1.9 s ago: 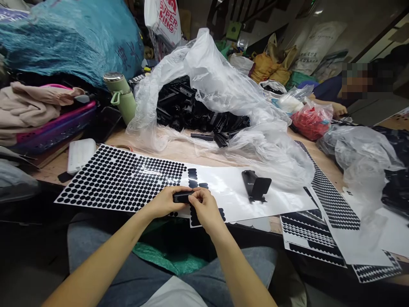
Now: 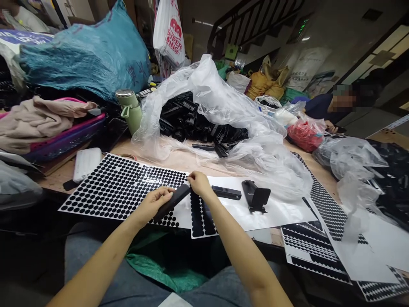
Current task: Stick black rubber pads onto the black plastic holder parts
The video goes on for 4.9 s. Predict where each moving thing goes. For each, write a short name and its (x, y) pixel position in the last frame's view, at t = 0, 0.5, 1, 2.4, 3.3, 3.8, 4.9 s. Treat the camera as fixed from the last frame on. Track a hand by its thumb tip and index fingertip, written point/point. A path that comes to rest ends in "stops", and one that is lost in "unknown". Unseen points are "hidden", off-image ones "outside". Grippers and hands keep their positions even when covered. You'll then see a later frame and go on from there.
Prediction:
black plastic holder part: (173, 200) (164, 204) (171, 209) (183, 217) (185, 219) (189, 216) hidden
left hand: (174, 194)/(171, 200) (169, 193)/(173, 198) (178, 197)/(178, 204) (192, 206)/(191, 212) (196, 208)/(192, 213) (195, 206)/(191, 213) (201, 149)/(200, 143)
right hand: (192, 179)/(190, 181) (181, 188)/(181, 193) (183, 203)/(182, 207) (191, 213)/(190, 220) (193, 215)/(192, 221) (198, 209)/(207, 207) (197, 246)/(194, 239)

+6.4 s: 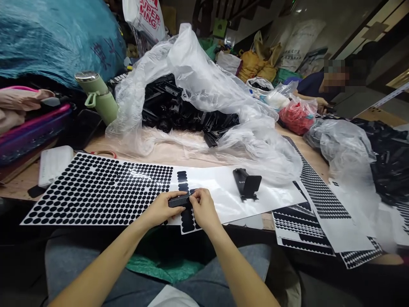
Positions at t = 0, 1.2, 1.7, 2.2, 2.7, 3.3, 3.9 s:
black plastic holder part: (181, 200) (181, 201) (190, 201) (191, 201) (191, 201) (190, 201) hidden
left hand: (185, 209)/(188, 194) (184, 207)/(188, 193) (187, 210)/(190, 195) (187, 209)/(190, 194) (187, 209)/(189, 194) (186, 208)/(188, 195) (151, 221)/(169, 210)
right hand: (193, 196)/(191, 200) (184, 168)/(183, 169) (209, 196)/(208, 200) (207, 196)/(208, 201) (208, 196)/(207, 200) (205, 197)/(212, 197) (200, 228)/(191, 210)

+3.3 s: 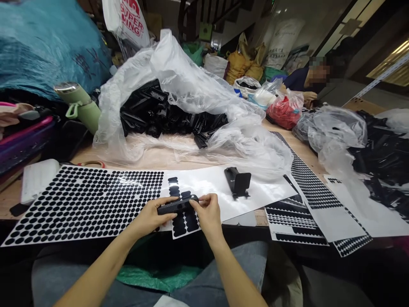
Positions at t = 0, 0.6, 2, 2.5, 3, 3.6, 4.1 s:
black plastic holder part: hidden hidden hidden (140, 155) (148, 186) (160, 194) (166, 189)
left hand: (176, 213)/(178, 199) (142, 229)/(160, 216) (154, 130)/(148, 122) (142, 161)/(138, 151) (140, 184)/(145, 180) (158, 185)/(164, 184) (157, 185)/(164, 183)
right hand: (194, 200)/(202, 199) (192, 232)/(181, 215) (184, 215)/(184, 199) (179, 206)/(179, 195) (169, 190)/(166, 192) (172, 188)/(170, 193) (195, 184)/(197, 184)

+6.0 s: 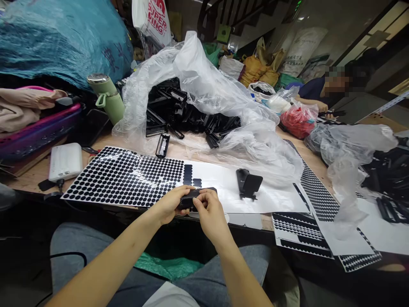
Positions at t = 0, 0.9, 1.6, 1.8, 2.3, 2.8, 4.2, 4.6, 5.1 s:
black plastic holder part: (191, 200) (185, 174) (194, 192) (194, 193) (194, 195) (195, 188) (189, 195) (190, 195) (194, 196)
left hand: (190, 190)/(196, 189) (175, 171)/(180, 167) (193, 191)/(196, 184) (193, 190)/(196, 184) (193, 190)/(195, 183) (191, 189)/(191, 181) (191, 201)/(195, 188) (191, 201)/(195, 188) (190, 205)/(193, 192)
right hand: (197, 198)/(195, 203) (181, 208)/(176, 208) (205, 189)/(204, 192) (204, 189)/(203, 193) (198, 194)/(200, 192) (210, 204)/(212, 205) (197, 193)/(195, 197) (197, 193)/(195, 197) (198, 192)/(210, 188)

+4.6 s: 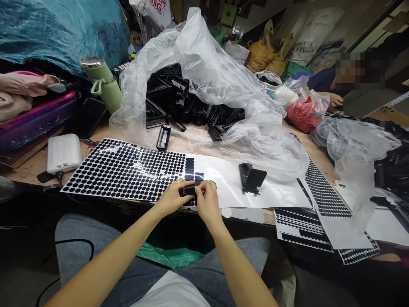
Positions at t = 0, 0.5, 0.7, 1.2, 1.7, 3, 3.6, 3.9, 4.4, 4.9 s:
black plastic holder part: (164, 137) (164, 137) (164, 137) (160, 138) (176, 182) (195, 189) (192, 190) (190, 190) (190, 191) hidden
left hand: (192, 195)/(196, 182) (192, 199)/(196, 186) (190, 202)/(196, 185) (160, 143)/(158, 144) (172, 172)/(178, 176) (193, 195)/(193, 181) (194, 196)/(194, 183) (193, 196)/(194, 183) (192, 197)/(194, 183) (184, 237)/(194, 201)
right hand: (199, 188)/(198, 192) (200, 186)/(212, 182) (201, 205)/(206, 202) (182, 175)/(179, 175) (192, 177)/(191, 181) (216, 204)/(217, 203) (196, 190)/(195, 194) (195, 190)/(194, 194) (195, 190)/(193, 194) (214, 186)/(219, 183)

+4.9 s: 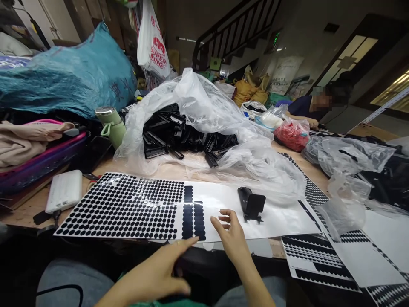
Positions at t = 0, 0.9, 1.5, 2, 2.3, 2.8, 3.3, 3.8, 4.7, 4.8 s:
black plastic holder part: hidden hidden hidden (151, 176) (173, 185) (195, 214) (202, 221) (198, 242) (191, 226) (192, 226)
bunch of black plastic holder parts: hidden (182, 132) (178, 167) (172, 177) stops
left hand: (186, 282)/(195, 236) (179, 136)/(177, 123) (172, 175)/(169, 164) (145, 171)/(147, 178) (164, 195)/(167, 189) (182, 211)/(180, 201) (203, 226)/(200, 214) (200, 250)/(197, 237) (196, 232)/(195, 217) (196, 231)/(195, 217)
right hand: (215, 217)/(220, 212) (183, 136)/(191, 129) (191, 189)/(194, 176) (177, 231)/(176, 233) (197, 222)/(196, 226) (209, 206)/(209, 208) (208, 211)/(210, 211) (205, 232)/(208, 229) (204, 222)/(204, 226) (204, 221)/(203, 225)

